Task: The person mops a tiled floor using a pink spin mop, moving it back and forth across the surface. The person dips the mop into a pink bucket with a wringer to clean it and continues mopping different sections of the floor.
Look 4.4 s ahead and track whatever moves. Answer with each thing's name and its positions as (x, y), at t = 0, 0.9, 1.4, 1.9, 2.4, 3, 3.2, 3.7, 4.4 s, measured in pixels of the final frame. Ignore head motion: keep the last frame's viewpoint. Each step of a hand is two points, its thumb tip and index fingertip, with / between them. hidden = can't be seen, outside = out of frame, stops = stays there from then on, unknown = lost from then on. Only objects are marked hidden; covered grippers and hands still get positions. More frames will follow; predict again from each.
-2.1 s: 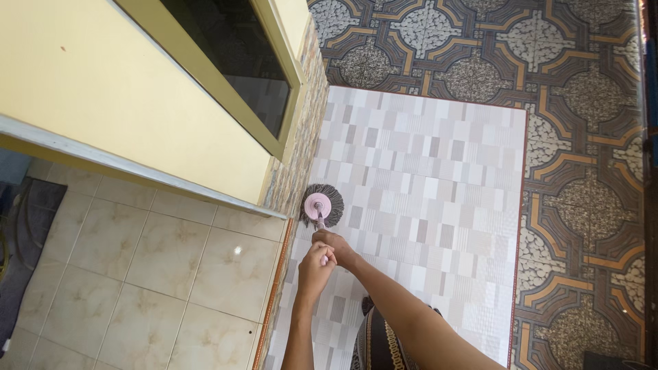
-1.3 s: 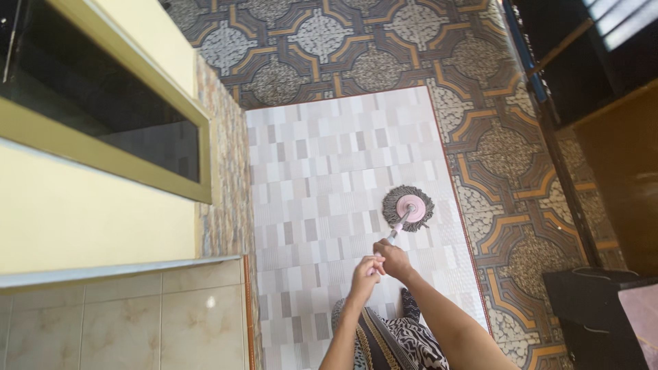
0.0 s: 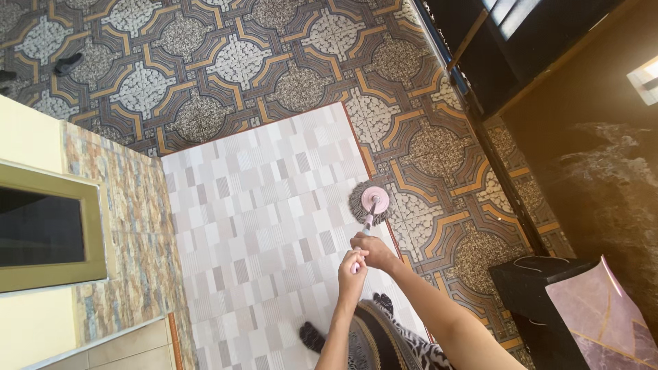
pink spin mop: (374, 202) (317, 153) (319, 154) (317, 114) (306, 84) (315, 99) (313, 94) (329, 153) (296, 252)
left hand: (364, 267)/(361, 269) (307, 208)/(306, 209) (314, 186)/(314, 187) (312, 141)/(311, 142) (308, 129)/(308, 130) (310, 120)/(311, 122) (318, 137)/(318, 138) (312, 203)/(311, 203) (325, 267)/(324, 267)
right hand: (354, 256)/(356, 251) (304, 202)/(305, 199) (310, 189)/(313, 184) (306, 145)/(307, 141) (302, 131)/(302, 129) (305, 129)/(305, 125) (309, 137)/(310, 134) (310, 202)/(310, 195) (309, 274)/(307, 269)

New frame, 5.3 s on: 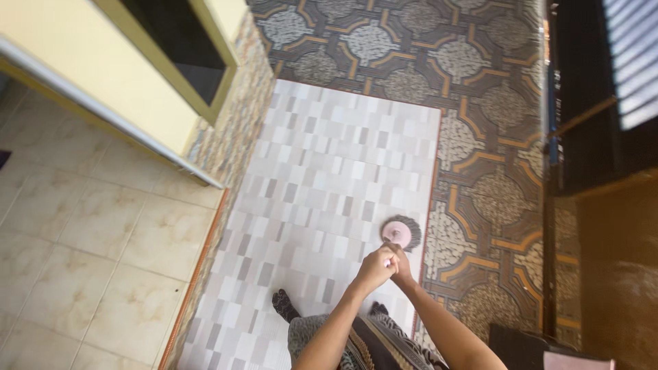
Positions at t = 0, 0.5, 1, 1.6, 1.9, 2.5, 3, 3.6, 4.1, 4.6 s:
pink spin mop: (396, 235) (258, 216) (215, 206) (280, 217) (245, 192) (175, 265) (217, 184) (176, 257) (225, 204) (339, 212)
left hand: (393, 268)/(394, 269) (246, 253)/(244, 255) (221, 263)/(219, 262) (240, 253)/(238, 253) (227, 257)/(227, 252) (170, 294)/(173, 286) (208, 248)/(208, 236) (169, 281)/(172, 282) (215, 252)/(217, 252) (315, 248)/(314, 250)
right hand: (378, 255)/(379, 246) (245, 249)/(247, 245) (224, 251)/(225, 247) (248, 245)/(250, 241) (230, 246)/(232, 241) (182, 304)/(178, 297) (220, 243)/(217, 237) (179, 292)/(179, 285) (222, 250)/(223, 244) (318, 245)/(319, 240)

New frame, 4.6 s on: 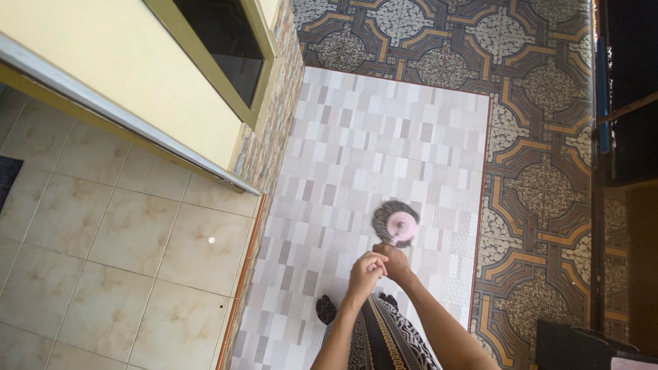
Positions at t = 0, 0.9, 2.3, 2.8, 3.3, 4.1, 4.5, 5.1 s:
pink spin mop: (400, 227) (334, 218) (252, 248) (354, 283) (330, 293) (335, 260) (478, 266) (387, 213)
left hand: (381, 271)/(382, 273) (364, 263)/(364, 266) (261, 302)/(262, 305) (331, 337)/(333, 342) (280, 325)/(283, 327) (358, 306)/(356, 308) (444, 309)/(447, 312) (383, 266)/(387, 269)
right hand: (375, 262)/(376, 256) (340, 254)/(340, 249) (253, 288)/(255, 283) (328, 318)/(331, 312) (284, 311)/(288, 305) (335, 294)/(337, 287) (434, 295)/(437, 290) (366, 252)/(368, 247)

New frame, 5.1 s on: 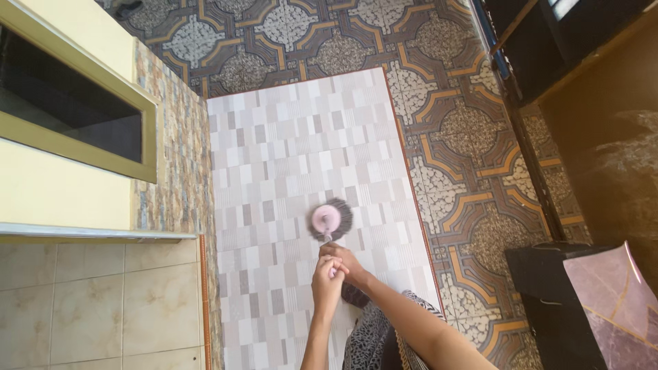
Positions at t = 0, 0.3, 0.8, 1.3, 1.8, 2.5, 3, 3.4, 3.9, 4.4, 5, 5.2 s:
pink spin mop: (327, 220) (306, 213) (401, 175) (325, 162) (319, 154) (377, 141) (299, 153) (359, 145) (375, 163) (295, 287) outside outside
left hand: (340, 270)/(343, 272) (344, 251)/(345, 253) (392, 233)/(396, 232) (320, 220)/(324, 213) (345, 182)/(342, 183) (355, 180)/(356, 176) (331, 184)/(328, 181) (365, 189)/(365, 185) (361, 199)/(361, 195) (329, 305)/(327, 305) outside outside
right hand: (322, 263)/(322, 257) (323, 250)/(322, 245) (383, 223)/(384, 216) (310, 213)/(310, 206) (329, 195)/(328, 188) (348, 181)/(348, 177) (316, 196)/(314, 191) (354, 191)/(353, 186) (352, 203)/(348, 197) (314, 300)/(308, 298) outside outside

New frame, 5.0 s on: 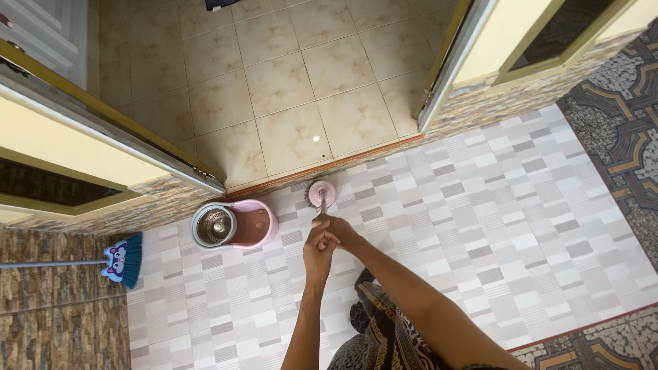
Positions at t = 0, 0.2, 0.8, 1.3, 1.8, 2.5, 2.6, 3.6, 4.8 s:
pink spin mop: (322, 195) (316, 192) (388, 148) (310, 162) (351, 127) (352, 119) (322, 123) (393, 115) (377, 125)
left hand: (335, 241)/(332, 228) (329, 238)/(328, 227) (370, 200)/(373, 191) (302, 198)/(306, 194) (327, 147)/(328, 149) (334, 145)/(333, 146) (316, 148)/(314, 149) (375, 156)/(378, 155) (366, 160)/(368, 161)
right hand: (321, 239)/(318, 232) (315, 235)/(316, 230) (364, 192)/(366, 184) (297, 195)/(297, 190) (323, 152)/(325, 145) (326, 150)/(329, 145) (304, 152)/(308, 147) (369, 154)/(371, 148) (358, 159)/(359, 153)

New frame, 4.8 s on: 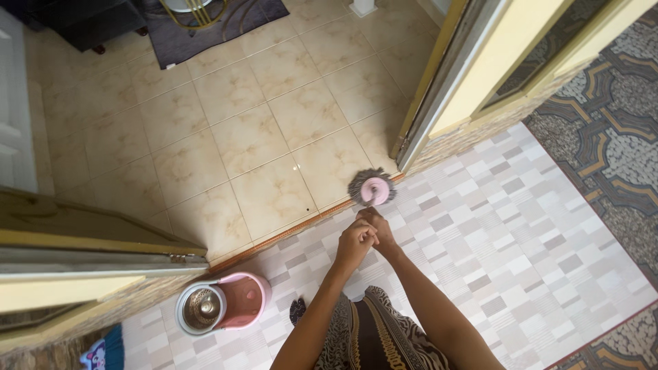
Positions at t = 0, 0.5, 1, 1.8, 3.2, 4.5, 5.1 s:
pink spin mop: (374, 192) (320, 214) (197, 272) (280, 228) (288, 224) outside (464, 272)
left hand: (372, 235)/(374, 237) (291, 269)/(298, 270) (219, 300)/(220, 300) (266, 281)/(266, 278) (274, 267)/(271, 270) outside (415, 280)/(415, 280)
right hand: (359, 228)/(359, 220) (290, 254)/(293, 250) (209, 304)/(210, 301) (267, 265)/(265, 264) (273, 260)/(275, 253) outside (401, 268)/(411, 263)

